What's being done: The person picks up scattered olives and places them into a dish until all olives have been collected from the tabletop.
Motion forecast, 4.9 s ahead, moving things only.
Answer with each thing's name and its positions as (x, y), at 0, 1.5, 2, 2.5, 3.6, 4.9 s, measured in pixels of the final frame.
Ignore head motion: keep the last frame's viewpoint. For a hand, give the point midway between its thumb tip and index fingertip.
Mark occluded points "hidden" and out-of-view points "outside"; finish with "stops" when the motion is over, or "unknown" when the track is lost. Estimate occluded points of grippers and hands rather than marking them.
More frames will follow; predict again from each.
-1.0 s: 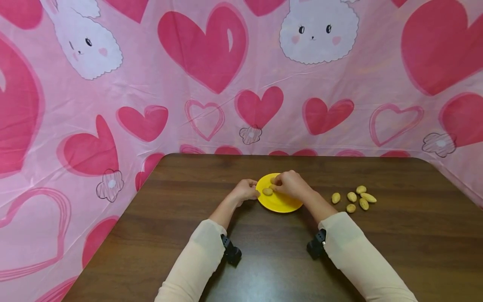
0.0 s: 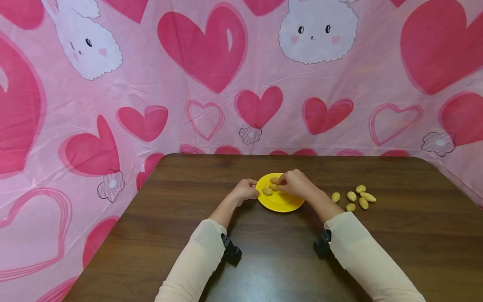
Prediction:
yellow-green olive: (336, 197) (336, 197) (336, 197) (336, 197) (334, 197) (323, 192)
right hand: (278, 188) (311, 188) (324, 190) (334, 192) (338, 197) (329, 193)

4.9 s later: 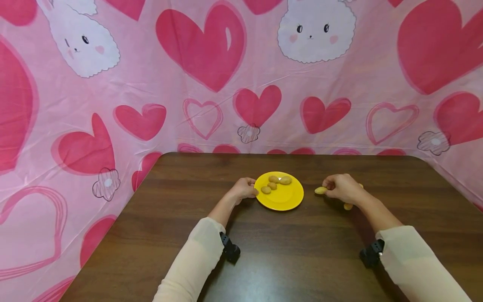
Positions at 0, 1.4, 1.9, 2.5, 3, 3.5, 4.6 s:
yellow-green olive: (321, 190) (299, 186) (291, 186) (284, 186) stops
right hand: (327, 192) (303, 187) (295, 187) (288, 187) (287, 188) (287, 187) (305, 180)

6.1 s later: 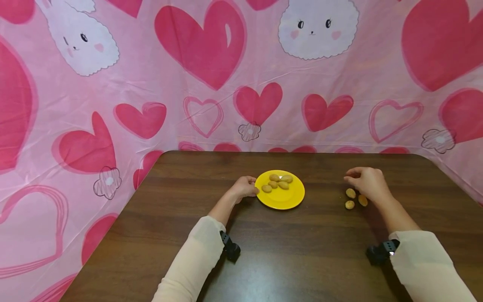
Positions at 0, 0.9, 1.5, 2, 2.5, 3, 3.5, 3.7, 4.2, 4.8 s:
yellow-green olive: hidden (359, 186) (358, 186) (355, 183) (348, 181) (333, 181) (317, 180) (311, 180) (298, 182) (291, 185)
right hand: (348, 177) (365, 186) (362, 186) (360, 183) (351, 182) (336, 181) (319, 181) (314, 181) (299, 182) (293, 185)

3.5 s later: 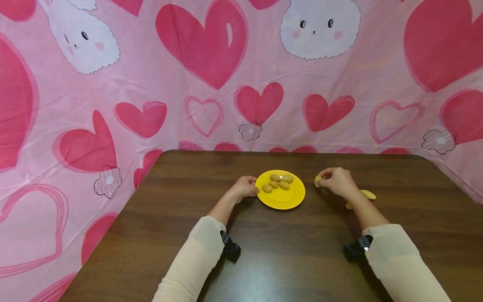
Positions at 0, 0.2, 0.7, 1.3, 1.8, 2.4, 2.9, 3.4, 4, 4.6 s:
yellow-green olive: (318, 180) (312, 181) (298, 182) (292, 185) stops
right hand: (320, 181) (314, 181) (300, 182) (293, 185) (292, 186) (293, 186) (297, 184) (307, 181) (324, 181) (344, 185)

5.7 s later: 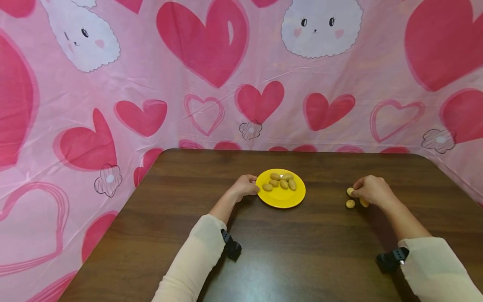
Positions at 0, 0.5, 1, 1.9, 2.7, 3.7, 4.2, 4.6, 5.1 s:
yellow-green olive: (351, 192) (350, 191) (346, 187) (329, 180) (311, 180) (285, 184) (277, 187) stops
right hand: (356, 194) (354, 194) (349, 190) (332, 183) (314, 183) (288, 186) (279, 189) stops

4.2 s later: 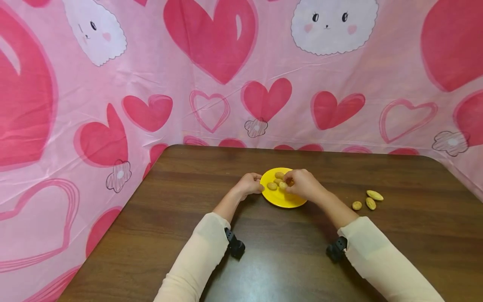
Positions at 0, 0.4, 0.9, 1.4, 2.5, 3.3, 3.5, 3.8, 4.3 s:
right hand: (285, 188) (283, 190) (282, 190) (282, 190) (307, 187) (333, 186) (342, 185) (355, 187) (373, 190)

